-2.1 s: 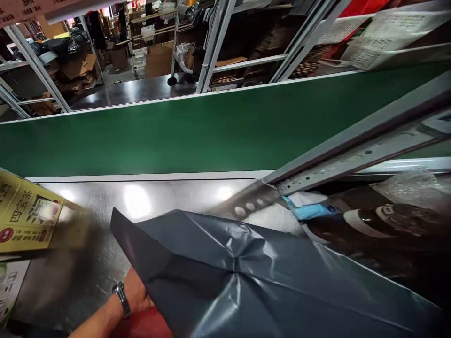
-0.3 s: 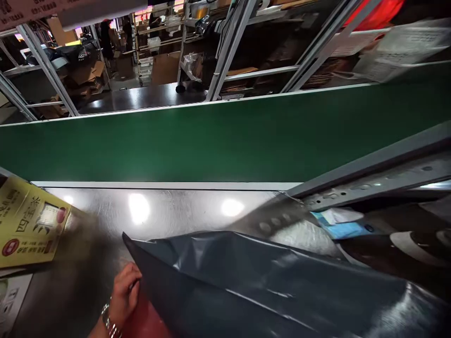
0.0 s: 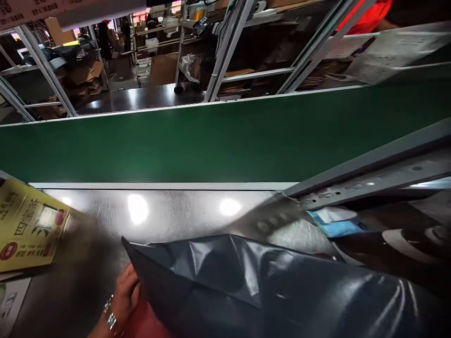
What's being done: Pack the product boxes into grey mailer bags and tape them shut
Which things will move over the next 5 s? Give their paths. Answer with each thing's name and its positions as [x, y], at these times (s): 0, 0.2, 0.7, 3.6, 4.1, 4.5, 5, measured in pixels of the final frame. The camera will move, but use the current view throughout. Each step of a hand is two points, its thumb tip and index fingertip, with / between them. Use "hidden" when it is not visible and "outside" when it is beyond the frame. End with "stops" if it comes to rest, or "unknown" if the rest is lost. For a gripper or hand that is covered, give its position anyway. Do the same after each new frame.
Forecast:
grey plastic mailer bag: [268, 293] [274, 282] [290, 253] [184, 309] [183, 292] [188, 325] [179, 312]

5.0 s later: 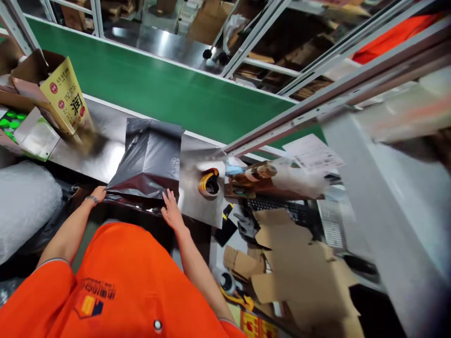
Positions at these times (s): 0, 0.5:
right hand: [163, 209]/[162, 196] [141, 202]/[139, 199]

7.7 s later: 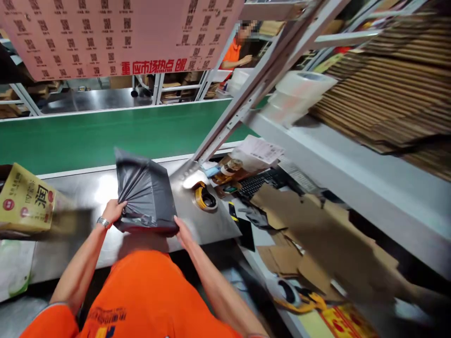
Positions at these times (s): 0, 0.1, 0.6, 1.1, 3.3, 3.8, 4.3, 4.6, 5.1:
grey plastic mailer bag: [144, 194] [149, 194] [154, 195] [158, 193] [156, 198] [154, 200] [153, 206] stops
left hand: [128, 203]/[126, 210] [139, 199]/[136, 206] [136, 179]/[138, 180] [159, 194]/[157, 184] unknown
right hand: [173, 216]/[164, 217] [170, 222]/[160, 219] [160, 218]/[167, 202] [160, 219]/[158, 204] [135, 191]/[127, 182] [154, 181]/[156, 169] [155, 178]/[160, 172] stops

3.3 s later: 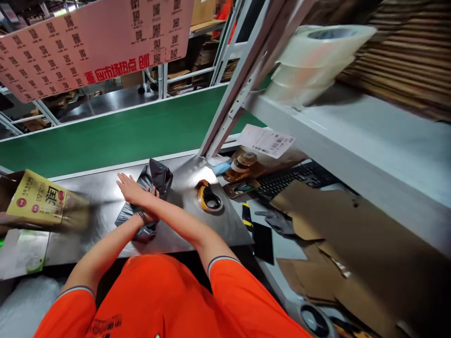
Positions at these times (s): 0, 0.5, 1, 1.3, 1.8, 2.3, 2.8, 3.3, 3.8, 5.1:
grey plastic mailer bag: [147, 197] [147, 199] [146, 205] [145, 207] [146, 204] [144, 199] [145, 200] [144, 198] [142, 197] [148, 198]
right hand: [125, 191]/[118, 182] [147, 181]/[151, 168] [149, 177]/[155, 171] [149, 178]/[154, 172] [151, 179]/[156, 171] [171, 189]/[176, 184] [176, 198]/[181, 193] [182, 205]/[184, 198] [159, 195]/[171, 180] [198, 198]/[210, 192]

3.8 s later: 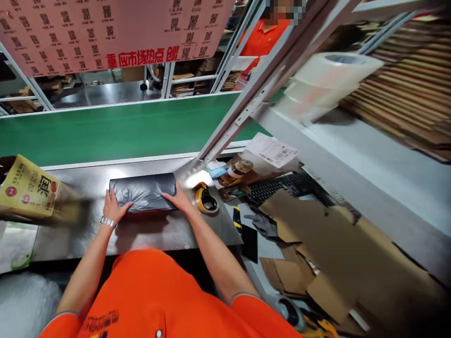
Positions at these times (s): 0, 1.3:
left hand: [130, 201]/[111, 187] [126, 220]/[110, 203]
right hand: [161, 193]/[173, 178] [197, 197]/[207, 193]

